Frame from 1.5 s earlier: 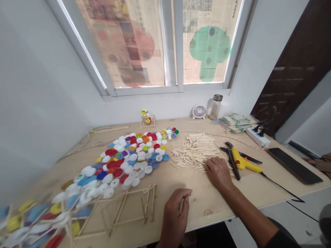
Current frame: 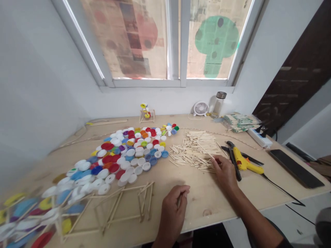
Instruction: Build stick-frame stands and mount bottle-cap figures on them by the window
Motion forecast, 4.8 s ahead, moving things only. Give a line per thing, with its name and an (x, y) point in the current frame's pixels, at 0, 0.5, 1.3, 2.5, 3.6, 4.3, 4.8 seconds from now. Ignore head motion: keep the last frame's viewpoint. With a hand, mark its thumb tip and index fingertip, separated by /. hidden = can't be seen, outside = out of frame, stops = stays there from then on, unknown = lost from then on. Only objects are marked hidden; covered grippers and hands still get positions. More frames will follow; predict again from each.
thin wooden stick: (213, 159) (214, 159) (213, 158) (211, 157) (218, 160) (193, 176) (190, 192)
thin wooden stick: hidden hidden hidden (196, 159) (194, 172) (185, 189) (181, 195)
left hand: (187, 193)/(191, 192) (186, 192)/(190, 189) (201, 167)/(202, 171) (193, 161)/(194, 166) (192, 169)/(191, 174) (187, 181)/(187, 181) (183, 197)/(186, 197)
right hand: (212, 159)/(211, 160) (212, 158)/(211, 160) (212, 159)/(210, 160) (212, 159)/(209, 160) (216, 160)/(214, 152) (199, 178)/(199, 180) (197, 198)/(195, 204)

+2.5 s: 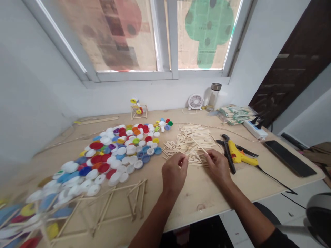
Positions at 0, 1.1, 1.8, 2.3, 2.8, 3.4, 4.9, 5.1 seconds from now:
thin wooden stick: (205, 152) (212, 155) (186, 173) (183, 189) (183, 190) (179, 203) (175, 218) (176, 222)
thin wooden stick: (188, 155) (186, 168) (177, 186) (173, 193) (184, 216) (160, 207) (161, 220) (163, 226)
left hand: (186, 158)/(187, 163) (184, 166)/(184, 171) (178, 179)/(179, 179) (175, 195)/(178, 195) (186, 219)/(190, 229) (172, 202)/(174, 204) (166, 216)/(169, 229) (165, 224)/(169, 235)
right hand: (206, 154)/(204, 155) (210, 155)/(208, 147) (192, 174)/(192, 176) (190, 195)/(188, 200) (190, 198)/(188, 203) (187, 213)/(183, 216) (183, 231)/(183, 243) (186, 236)/outside

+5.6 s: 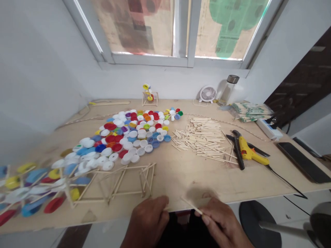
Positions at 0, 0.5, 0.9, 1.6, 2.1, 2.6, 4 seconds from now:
thin wooden stick: (192, 206) (194, 194) (196, 191) (189, 185) (189, 188) (189, 179) (191, 178)
thin wooden stick: (167, 209) (175, 226) (174, 197) (178, 182) (178, 181) (180, 179) (178, 183)
left hand: (163, 208)/(169, 210) (174, 226)/(183, 229) (176, 200)/(181, 198) (176, 184)/(179, 180) (176, 185)/(180, 186) (179, 181)/(181, 182) (171, 201)/(175, 192)
right hand: (201, 218)/(198, 230) (202, 206)/(199, 222) (203, 203)/(200, 213) (198, 187)/(195, 184) (193, 192)/(194, 191) (194, 180)/(195, 186) (201, 182)/(199, 184)

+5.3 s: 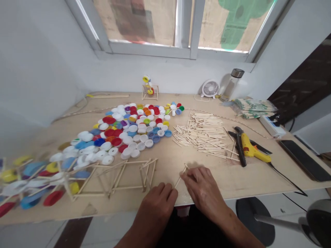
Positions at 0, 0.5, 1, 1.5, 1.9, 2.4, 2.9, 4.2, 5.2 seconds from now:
left hand: (169, 195)/(173, 199) (169, 195)/(175, 194) (168, 195)/(174, 198) (169, 194)/(172, 199) (169, 195)/(173, 197) (159, 212)/(163, 217) (149, 225)/(153, 229) (167, 195)/(172, 195) (160, 213)/(166, 215)

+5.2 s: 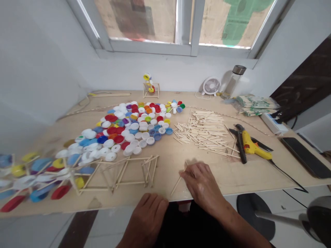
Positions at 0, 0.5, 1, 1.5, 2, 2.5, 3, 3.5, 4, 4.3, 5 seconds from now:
thin wooden stick: (188, 167) (190, 170) (192, 175) stops
thin wooden stick: (178, 181) (178, 181) (178, 181) (178, 181) (181, 172) (180, 169) (180, 166) stops
yellow hot glue gun: (251, 146) (251, 146) (251, 146) (249, 144) (248, 144) (252, 150) (205, 174) (200, 173) stops
right hand: (186, 179)/(179, 174) (186, 180)/(179, 173) (213, 173)/(205, 165) (255, 155)/(255, 147) (251, 152)/(250, 142) (244, 158)/(245, 154) (203, 180)/(208, 184) (200, 180)/(204, 182) stops

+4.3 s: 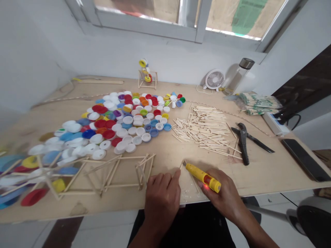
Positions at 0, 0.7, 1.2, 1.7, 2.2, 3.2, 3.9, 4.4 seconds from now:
yellow hot glue gun: (203, 178) (204, 178) (211, 177) (243, 170) (252, 149) (252, 152) stops
right hand: (201, 183)/(206, 184) (201, 183)/(205, 185) (206, 183)/(211, 186) (238, 172)/(236, 163) (251, 152)/(251, 146) (194, 178)/(199, 185) stops

